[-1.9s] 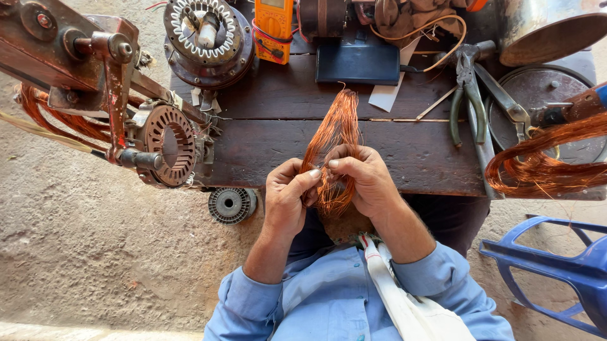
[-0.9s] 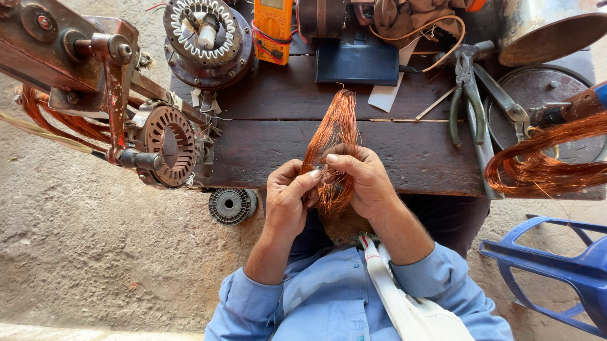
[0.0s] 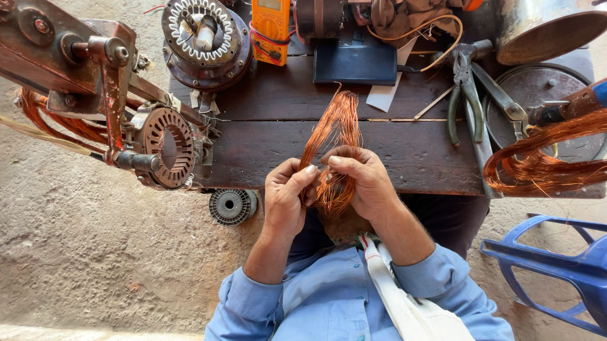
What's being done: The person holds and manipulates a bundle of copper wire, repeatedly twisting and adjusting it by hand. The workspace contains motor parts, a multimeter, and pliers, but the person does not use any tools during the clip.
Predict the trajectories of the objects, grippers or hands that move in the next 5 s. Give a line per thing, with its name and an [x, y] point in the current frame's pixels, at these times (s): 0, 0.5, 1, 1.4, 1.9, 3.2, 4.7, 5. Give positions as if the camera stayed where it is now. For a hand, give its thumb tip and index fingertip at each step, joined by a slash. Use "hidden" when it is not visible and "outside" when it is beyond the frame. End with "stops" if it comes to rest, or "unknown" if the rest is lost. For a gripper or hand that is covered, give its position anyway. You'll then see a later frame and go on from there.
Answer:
copper wire coil bundle: [333, 152] [333, 151] [333, 151] [333, 152] [334, 153] [343, 148] [320, 138] [310, 134]
left hand: [308, 168]/[311, 174] [310, 171]/[311, 176] [311, 177]/[315, 179] [312, 177]/[315, 178] [305, 169]/[311, 171] [318, 176]/[323, 164] [295, 162]/[293, 148] [292, 160]/[290, 146]
right hand: [336, 160]/[331, 160] [336, 157]/[328, 158] [335, 154]/[329, 153] [336, 157]/[331, 157] [337, 156]/[334, 158] [339, 149]/[337, 149] [341, 153]/[334, 152] [322, 152]/[314, 147]

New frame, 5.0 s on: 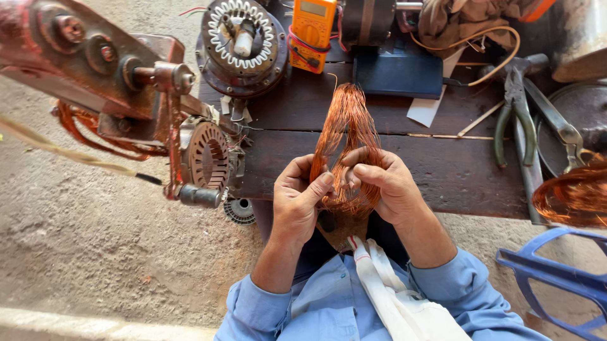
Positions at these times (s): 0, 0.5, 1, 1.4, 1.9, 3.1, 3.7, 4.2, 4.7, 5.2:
left hand: [328, 174]/[324, 158] [326, 177]/[321, 162] [328, 177]/[323, 162] [321, 174]/[319, 158] [334, 181]/[328, 156] [323, 177]/[315, 151] [322, 178]/[313, 152] [328, 182]/[311, 152] [334, 184]/[313, 150] [327, 181]/[308, 150]
right hand: [359, 167]/[350, 161] [366, 162]/[362, 162] [350, 157]/[346, 161] [364, 154]/[356, 157] [347, 159]/[344, 162] [362, 157]/[355, 155] [355, 159]/[345, 160] [350, 160]/[347, 162] [343, 169]/[339, 169] [345, 168]/[343, 168]

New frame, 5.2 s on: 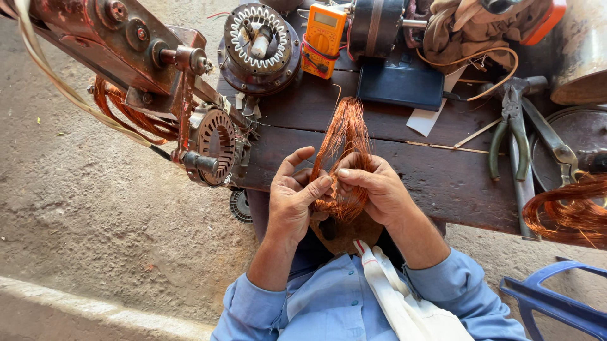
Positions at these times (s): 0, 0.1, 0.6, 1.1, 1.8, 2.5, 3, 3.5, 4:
left hand: [326, 180]/[312, 150] [323, 177]/[309, 149] [323, 181]/[310, 151] [324, 182]/[311, 152] [328, 183]/[312, 151] [324, 183]/[310, 152] [332, 185]/[332, 172] [328, 181]/[329, 170] [318, 175]/[319, 161]
right hand: [345, 170]/[343, 170] [347, 168]/[346, 169] [349, 168]/[340, 164] [363, 162]/[357, 161] [367, 146]/[362, 157] [369, 148]/[368, 156] [346, 163]/[344, 165] [350, 161]/[348, 164] [353, 165]/[351, 167]

